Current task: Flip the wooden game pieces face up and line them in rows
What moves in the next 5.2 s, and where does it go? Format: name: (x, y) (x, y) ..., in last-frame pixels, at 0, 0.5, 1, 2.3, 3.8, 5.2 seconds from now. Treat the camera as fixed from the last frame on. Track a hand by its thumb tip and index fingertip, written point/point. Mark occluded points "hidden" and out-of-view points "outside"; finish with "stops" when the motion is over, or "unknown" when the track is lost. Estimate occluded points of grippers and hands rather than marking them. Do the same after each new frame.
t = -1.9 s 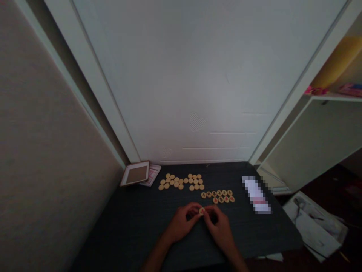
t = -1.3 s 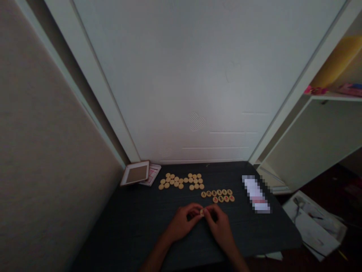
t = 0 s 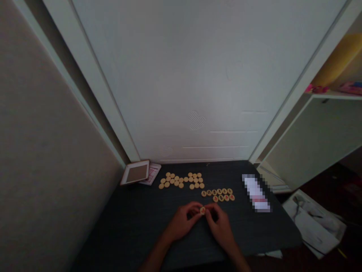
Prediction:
round wooden game piece: (203, 211) (202, 213) (203, 210) (202, 211) (203, 210) (210, 200)
right hand: (205, 210)/(203, 212) (204, 211)/(204, 212) (204, 211)/(203, 210) (205, 211)/(204, 213) (204, 210)/(202, 209) (210, 216)/(209, 202)

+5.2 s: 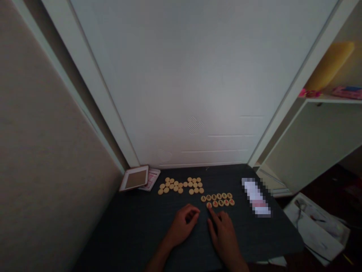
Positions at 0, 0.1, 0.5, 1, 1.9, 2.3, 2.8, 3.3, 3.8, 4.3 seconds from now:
round wooden game piece: (196, 190) (196, 190) (196, 190) (196, 192) (200, 219) (199, 216) (200, 213) (200, 215) (200, 212) (200, 211)
left hand: (200, 214)/(201, 215) (199, 213)/(201, 215) (199, 213)/(201, 213) (194, 199)/(199, 193) (201, 218)/(202, 217) (200, 214)/(201, 213) (200, 216)/(201, 210) (201, 214)/(199, 212) (201, 216)/(201, 212) (201, 217)/(202, 210)
right hand: (209, 221)/(209, 206) (210, 220)/(209, 206) (212, 220)/(210, 206) (214, 219)/(211, 213) (201, 221)/(198, 217) (200, 221)/(197, 215) (203, 218)/(198, 208) (202, 220)/(198, 213) (203, 217)/(201, 212) (204, 216)/(201, 211)

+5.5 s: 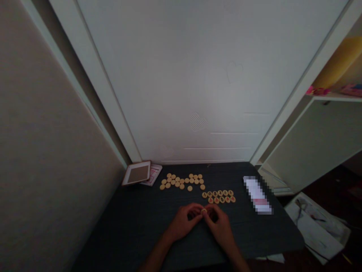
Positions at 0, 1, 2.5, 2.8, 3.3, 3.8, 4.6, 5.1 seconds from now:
round wooden game piece: (203, 212) (203, 213) (202, 212) (201, 211) (203, 210) (205, 207) (204, 201) (205, 200)
left hand: (204, 216)/(206, 211) (204, 215)/(206, 210) (202, 211)/(202, 211) (201, 209)/(202, 210) (199, 209)/(200, 205) (198, 207)/(199, 204) (198, 208)/(200, 207) (196, 202)/(200, 200)
right hand: (204, 212)/(204, 212) (205, 210)/(205, 212) (203, 213)/(201, 211) (201, 216)/(200, 209) (205, 212)/(202, 210) (208, 211)/(204, 210) (207, 215)/(204, 204) (208, 214)/(206, 205)

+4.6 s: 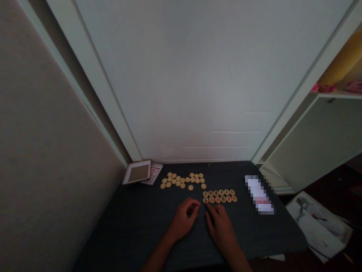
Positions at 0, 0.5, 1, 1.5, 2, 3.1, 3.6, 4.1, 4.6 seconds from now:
round wooden game piece: (204, 186) (204, 186) (199, 189) (199, 208) (202, 210) (202, 205) (202, 209) (203, 207) (203, 210)
left hand: (199, 208)/(201, 207) (197, 202)/(201, 199) (197, 196)/(204, 191) (201, 211)/(202, 208) (203, 210)/(203, 210) (203, 210)/(203, 203) (202, 208)/(203, 206) (204, 210)/(206, 206) (204, 212)/(207, 208)
right hand: (208, 214)/(205, 204) (210, 213)/(207, 204) (213, 212)/(209, 208) (211, 216)/(206, 209) (204, 215)/(200, 211) (205, 212)/(202, 203) (203, 212)/(203, 209) (206, 209)/(205, 206) (206, 209)/(206, 211)

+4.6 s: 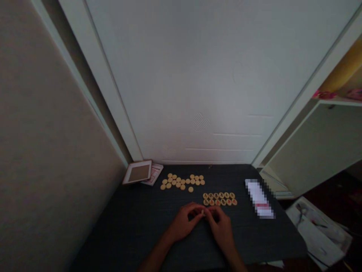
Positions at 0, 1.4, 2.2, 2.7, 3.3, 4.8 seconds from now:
round wooden game piece: (203, 212) (202, 209) (202, 208) (202, 213) (203, 211) (200, 195)
left hand: (204, 214)/(207, 210) (204, 213)/(205, 208) (203, 211)/(205, 208) (205, 217)/(207, 211) (204, 216)/(206, 210) (197, 201)/(202, 196)

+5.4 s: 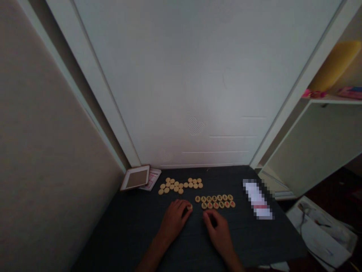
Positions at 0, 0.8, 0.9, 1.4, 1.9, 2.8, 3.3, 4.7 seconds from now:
round wooden game piece: (189, 207) (199, 215) (199, 217) (200, 213) (199, 214) (200, 217) (200, 216) (199, 212)
left hand: (190, 209)/(192, 207) (199, 214)/(202, 215) (199, 215)/(202, 214) (200, 214)/(200, 211) (201, 214)/(199, 215) (202, 219)/(204, 215) (202, 221)/(204, 216) (200, 216)/(202, 211)

